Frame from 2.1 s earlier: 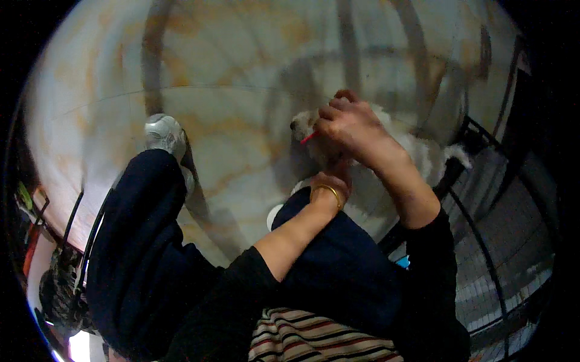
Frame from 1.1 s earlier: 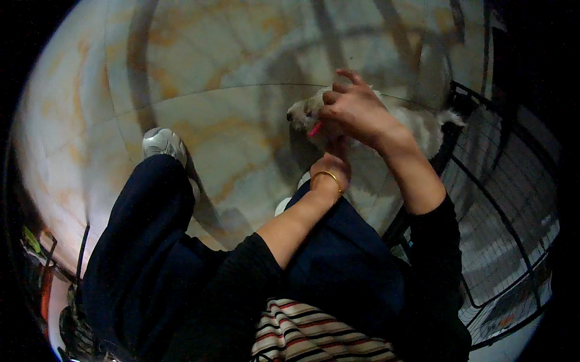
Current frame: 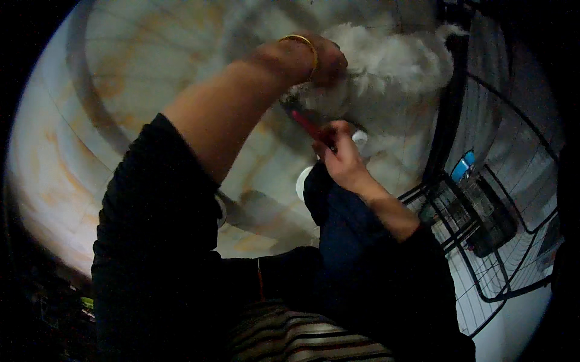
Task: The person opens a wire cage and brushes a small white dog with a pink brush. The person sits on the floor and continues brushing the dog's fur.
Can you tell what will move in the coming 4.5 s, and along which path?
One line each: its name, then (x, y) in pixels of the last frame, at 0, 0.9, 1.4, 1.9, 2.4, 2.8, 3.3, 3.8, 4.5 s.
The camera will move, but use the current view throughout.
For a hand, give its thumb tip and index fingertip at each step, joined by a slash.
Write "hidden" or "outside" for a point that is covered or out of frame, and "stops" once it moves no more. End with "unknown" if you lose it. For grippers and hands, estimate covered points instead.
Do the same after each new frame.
pink grooming comb: (310, 129) (347, 101) (328, 95) (305, 114) (345, 96) (304, 103) (283, 145) (248, 136) (238, 136)
small hair clip: hidden (220, 43) (205, 49) (206, 50) (208, 47) (198, 45) (218, 66) (235, 90) (260, 107)
left hand: (324, 81)/(329, 75) (230, 43)/(228, 41) (208, 39)/(216, 34) (208, 47)/(214, 32) (208, 47)/(214, 32) (199, 48)/(207, 36) (210, 67)/(221, 60) (224, 94)/(224, 89) (252, 108)/(251, 104)
right hand: (316, 146)/(322, 132) (341, 120)/(350, 110) (326, 113)/(330, 104) (305, 133)/(310, 121) (340, 110)/(346, 101) (307, 124)/(312, 110) (296, 159)/(295, 150) (248, 130)/(257, 118) (263, 117)/(263, 106)

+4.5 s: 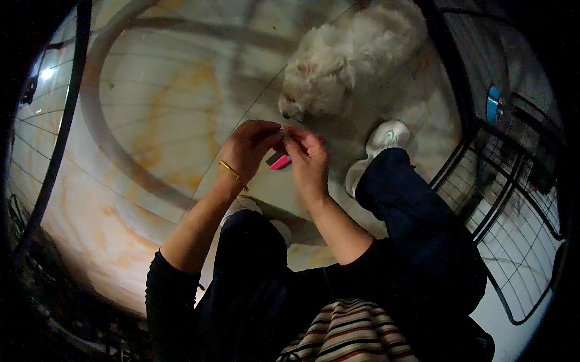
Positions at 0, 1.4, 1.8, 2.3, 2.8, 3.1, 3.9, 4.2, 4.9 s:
small hair clip: (282, 131) (316, 110) (318, 114) (283, 115) (267, 122) (275, 124) (389, 93) (401, 72) (388, 76)
left hand: (276, 135)/(274, 131) (302, 117)/(301, 107) (294, 114)/(299, 106) (285, 123)/(282, 103) (264, 132)/(258, 92) (270, 129)/(255, 83) (338, 55)/(348, 39) (367, 29)/(370, 19) (371, 67)/(371, 45)
right hand: (287, 138)/(284, 129) (313, 122)/(320, 119) (312, 125)/(320, 114) (294, 130)/(296, 109) (277, 135)/(279, 117) (282, 134)/(290, 124) (377, 103)/(384, 98) (387, 79)/(392, 79) (379, 88)/(378, 86)

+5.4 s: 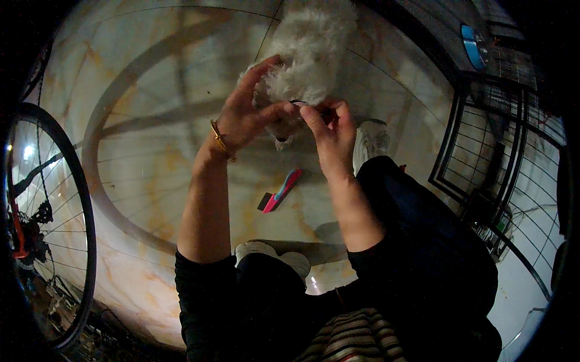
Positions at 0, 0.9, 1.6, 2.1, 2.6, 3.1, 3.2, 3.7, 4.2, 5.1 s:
small hair clip: (298, 104) (292, 107) (293, 125) (275, 129) (275, 129) (275, 129) (275, 129) (275, 129) (275, 129) (305, 140)
left hand: (292, 107)/(280, 64) (284, 112)/(286, 79) (282, 123)/(283, 87) (178, 161)/(178, 152) (226, 228)/(227, 220) (231, 221)/(231, 214) (231, 222)/(232, 216) (233, 222)/(232, 216) (221, 228)/(221, 221) (292, 148)/(280, 130)
right hand: (305, 110)/(315, 103) (299, 108)/(301, 92) (304, 116)/(303, 102) (326, 152)/(327, 148) (293, 195)/(278, 190) (300, 101)/(280, 95) (309, 82)/(286, 78) (300, 128)/(269, 117) (336, 134)/(323, 116) (312, 149)/(316, 140)

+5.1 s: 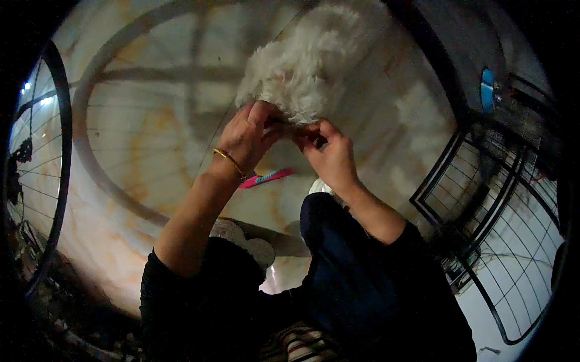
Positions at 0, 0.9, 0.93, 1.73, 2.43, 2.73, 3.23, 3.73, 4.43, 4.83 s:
pink grooming comb: (265, 178) (265, 178) (265, 178) (265, 178) (265, 178) (265, 178) (251, 178) (319, 190) (310, 155) (293, 124)
small hair clip: (295, 129) (276, 139) (276, 140) (276, 140) (274, 142) (282, 130) hidden hidden hidden hidden
left hand: (281, 133)/(273, 112) (264, 138)/(263, 131) (265, 139)/(263, 132) (270, 141)/(264, 137) (270, 150)/(265, 138) (277, 137)/(270, 124) (275, 135)/(268, 128) (287, 162)/(288, 153) (224, 91)/(225, 81) (267, 59)/(294, 58)
right hand: (300, 139)/(306, 131) (281, 148)/(285, 142) (281, 148)/(284, 142) (279, 144)/(280, 142) (281, 154)/(286, 145) (294, 146)/(298, 138) (282, 182)/(281, 172) (336, 183)/(333, 180) (319, 165)/(323, 156) (307, 136)/(310, 129)

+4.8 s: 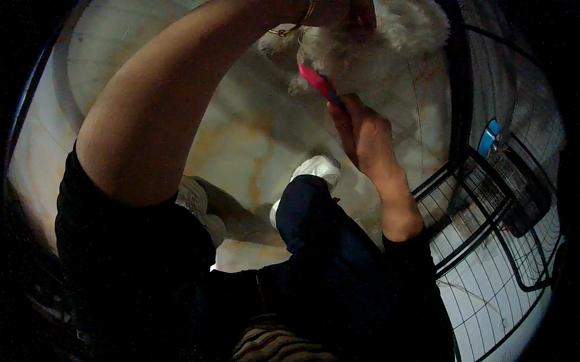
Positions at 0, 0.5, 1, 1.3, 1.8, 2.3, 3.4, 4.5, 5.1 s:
pink grooming comb: (326, 91) (341, 89) (370, 89) (318, 113) (401, 64) (155, 67) (295, 24) outside (227, 11)
left hand: (335, 12)/(361, 26) (341, 36)/(357, 31) (351, 72)/(376, 46) (347, 61)/(361, 40) (289, 35)/(285, 22) (363, 93)/(361, 81) (283, 80)/(276, 71) (285, 48)/(275, 34) (273, 36)/(273, 36)
right hand: (335, 109)/(339, 104) (354, 113)/(356, 111) (378, 111)/(372, 111) (330, 129)/(333, 125) (409, 106)/(400, 87) (282, 13)/(264, 24) (391, 20)/(360, 15) outside (346, 14)/(326, 4)

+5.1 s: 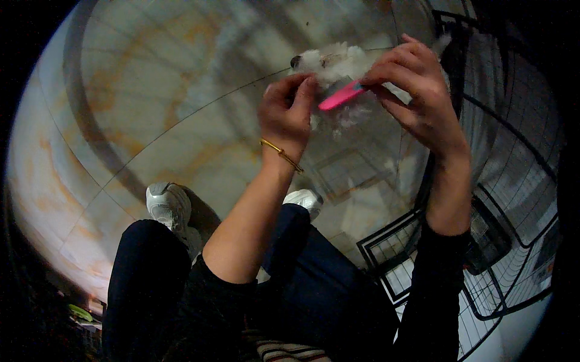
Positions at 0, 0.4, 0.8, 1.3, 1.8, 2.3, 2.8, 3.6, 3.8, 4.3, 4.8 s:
pink grooming comb: (349, 92) (343, 66) (360, 63) (451, 130) (400, 130) (369, 146) (433, 148) (400, 144) (387, 164) (380, 158) (377, 154)
left hand: (311, 81)/(309, 79) (303, 81)/(304, 73) (334, 103)/(317, 82) (349, 102)/(337, 87) (351, 91)/(349, 73) (348, 96)/(348, 92) (370, 90)/(369, 70) (354, 110)/(377, 61) (349, 117)/(372, 65) (334, 109)/(360, 63) (333, 111)/(361, 67)
right hand: (385, 89)/(376, 77) (376, 67)/(364, 53) (386, 72)/(383, 55) (439, 143)/(447, 132) (393, 148)/(402, 141) (370, 159)/(385, 151) (425, 164)/(432, 160) (398, 159)/(407, 151) (392, 172)/(401, 164) (381, 171)/(391, 158) (379, 169)/(389, 157)

